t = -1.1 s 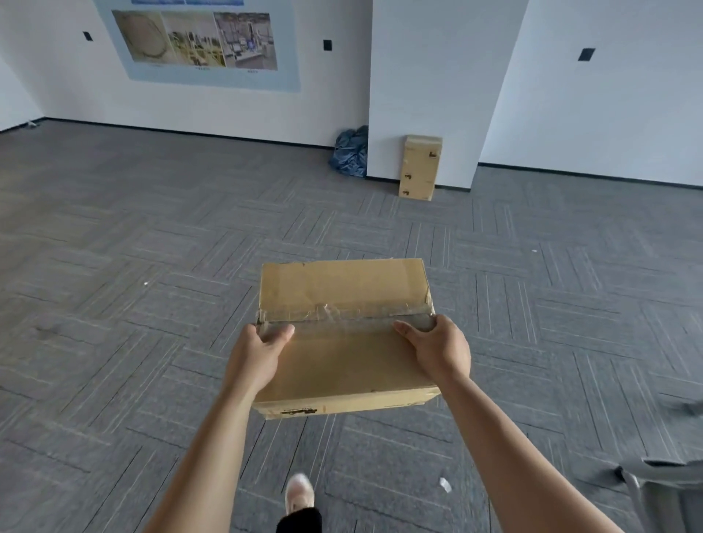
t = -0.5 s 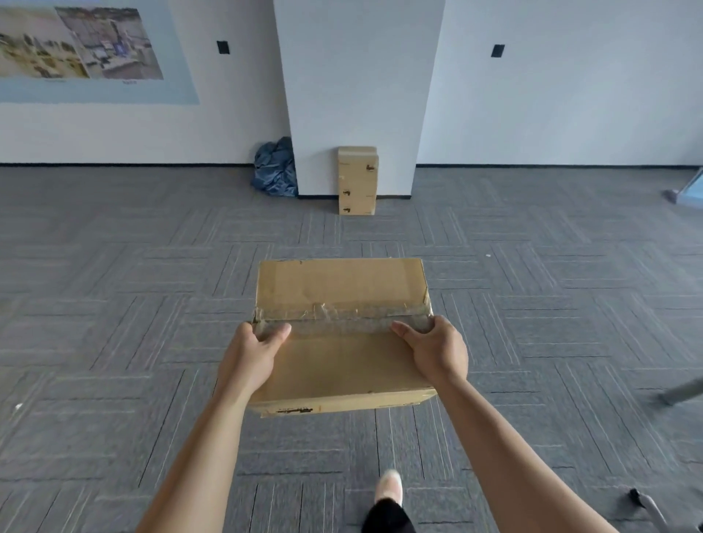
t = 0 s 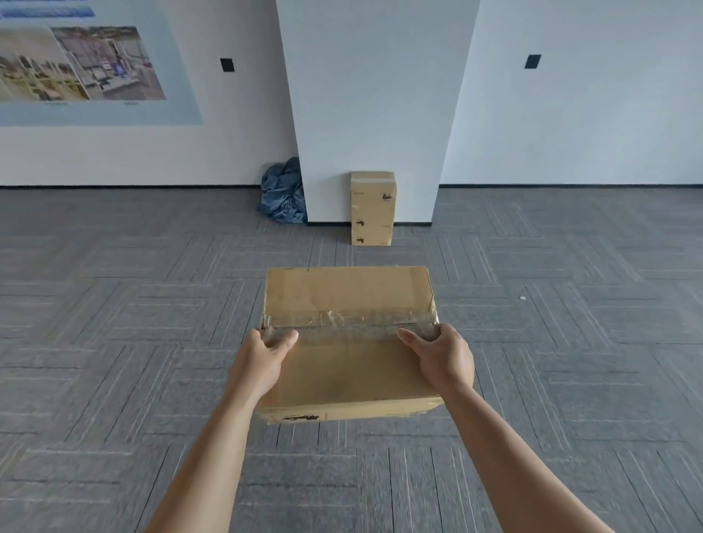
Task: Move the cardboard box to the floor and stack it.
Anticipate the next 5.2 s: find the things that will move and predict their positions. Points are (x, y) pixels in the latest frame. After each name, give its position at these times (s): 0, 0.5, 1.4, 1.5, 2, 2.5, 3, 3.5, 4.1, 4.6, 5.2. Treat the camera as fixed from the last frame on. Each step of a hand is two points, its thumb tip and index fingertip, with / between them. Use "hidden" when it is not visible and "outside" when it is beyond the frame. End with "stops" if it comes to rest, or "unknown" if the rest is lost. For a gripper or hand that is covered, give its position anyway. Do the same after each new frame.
taped brown cardboard box: (349, 342) (326, 223) (368, 144) (368, 141) (368, 128) (374, 152) (374, 165) stops
left hand: (294, 327)/(271, 337) (291, 209)/(277, 218) (346, 131)/(332, 140) (347, 129)/(334, 136) (349, 124)/(342, 125) (356, 152)/(354, 150) (357, 163)/(357, 161) (352, 159)/(355, 163) (349, 171)/(356, 172) stops
right hand: (401, 326)/(424, 339) (360, 215)/(376, 228) (394, 141)/(402, 148) (393, 137)/(403, 142) (394, 130)/(399, 129) (394, 153)/(397, 151) (392, 164)/(391, 163) (395, 159)/(393, 164) (399, 170)/(394, 174) stops

